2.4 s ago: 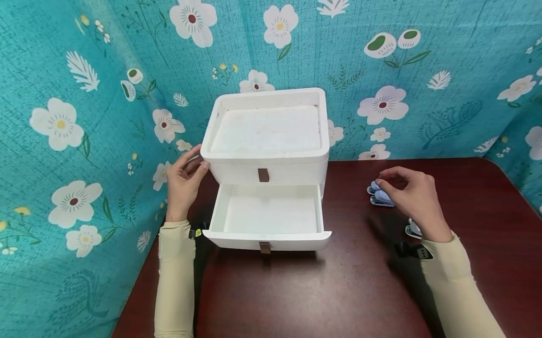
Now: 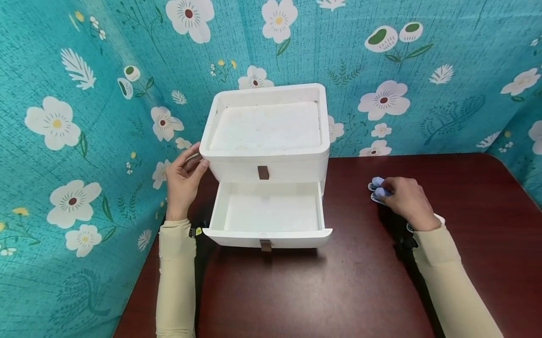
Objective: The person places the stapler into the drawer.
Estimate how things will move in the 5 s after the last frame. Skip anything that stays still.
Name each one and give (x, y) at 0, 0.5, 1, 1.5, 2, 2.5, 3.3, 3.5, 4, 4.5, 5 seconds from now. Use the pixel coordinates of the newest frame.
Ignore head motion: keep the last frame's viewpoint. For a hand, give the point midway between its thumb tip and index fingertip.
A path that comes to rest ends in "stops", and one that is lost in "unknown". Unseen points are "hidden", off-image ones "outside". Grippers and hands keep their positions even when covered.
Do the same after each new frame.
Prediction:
small blue stapler: (381, 195) (381, 194) (378, 191) (375, 190) (370, 186) (366, 183) (355, 182) (348, 181) (334, 183) (315, 183) (292, 189)
right hand: (387, 193) (386, 191) (385, 188) (382, 189) (377, 184) (373, 181) (363, 180) (357, 179) (342, 180) (326, 181) (303, 186)

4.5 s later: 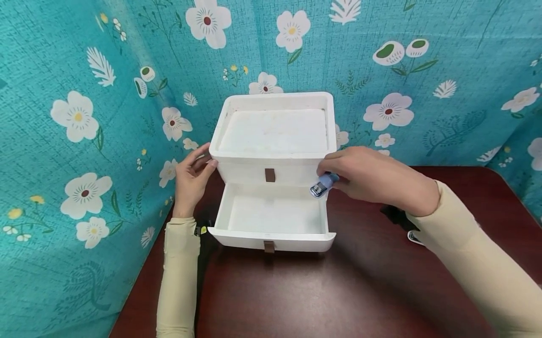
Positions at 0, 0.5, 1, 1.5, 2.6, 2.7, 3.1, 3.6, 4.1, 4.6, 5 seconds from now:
small blue stapler: (324, 186) (301, 191) (285, 194) (272, 199) (259, 214) (259, 215) (258, 217) (257, 218) (257, 218) (257, 216) (257, 212)
right hand: (333, 185) (311, 188) (293, 190) (282, 190) (260, 203) (260, 204) (258, 207) (257, 207) (259, 210) (257, 205) (254, 205)

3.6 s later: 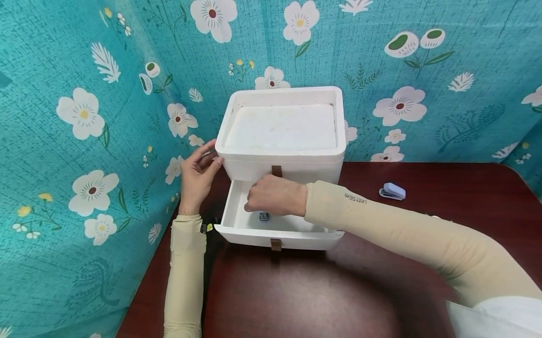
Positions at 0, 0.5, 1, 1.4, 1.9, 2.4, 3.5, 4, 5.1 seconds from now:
right hand: (263, 205) (265, 208) (264, 203) (260, 203) (267, 199) (281, 192) (325, 174) (350, 169) (381, 164)

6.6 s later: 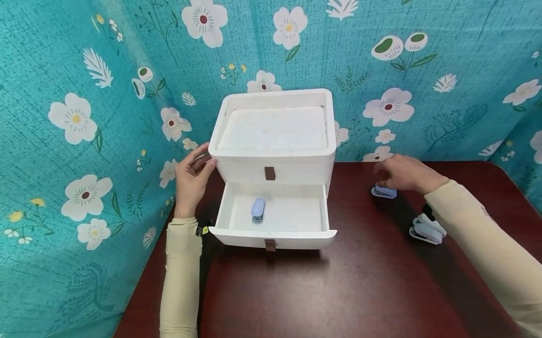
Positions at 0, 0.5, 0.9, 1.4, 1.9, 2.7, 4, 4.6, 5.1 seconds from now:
small blue stapler: (384, 192) (383, 191) (383, 190) (382, 191) (382, 189) (378, 184) (365, 180) (350, 180) (332, 183)
right hand: (381, 181) (384, 187) (386, 188) (385, 189) (386, 187) (387, 183) (376, 179) (360, 177) (343, 178)

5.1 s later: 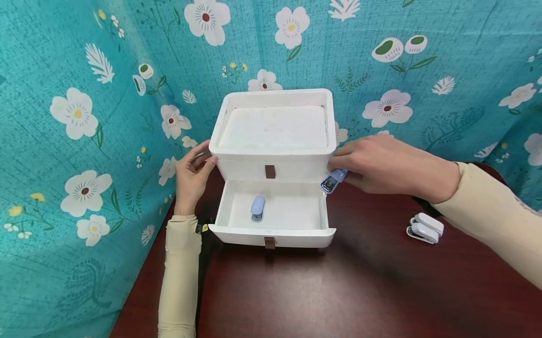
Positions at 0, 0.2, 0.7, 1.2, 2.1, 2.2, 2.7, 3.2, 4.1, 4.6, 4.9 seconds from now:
small blue stapler: (334, 181) (324, 183) (301, 190) (289, 195) (284, 205) (284, 207) (284, 210) (283, 212) (284, 212) (286, 205) (286, 205)
right hand: (343, 177) (335, 178) (313, 181) (295, 187) (286, 198) (285, 199) (285, 202) (285, 203) (286, 204) (288, 204) (291, 204)

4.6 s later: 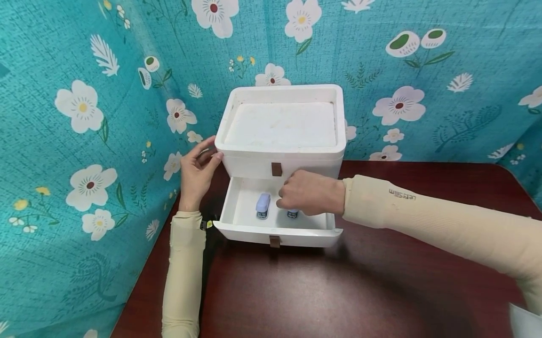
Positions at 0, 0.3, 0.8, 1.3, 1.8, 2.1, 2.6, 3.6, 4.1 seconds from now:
right hand: (294, 203) (297, 203) (309, 194) (324, 193) (335, 203) (337, 207) (341, 220) (339, 239) (337, 232)

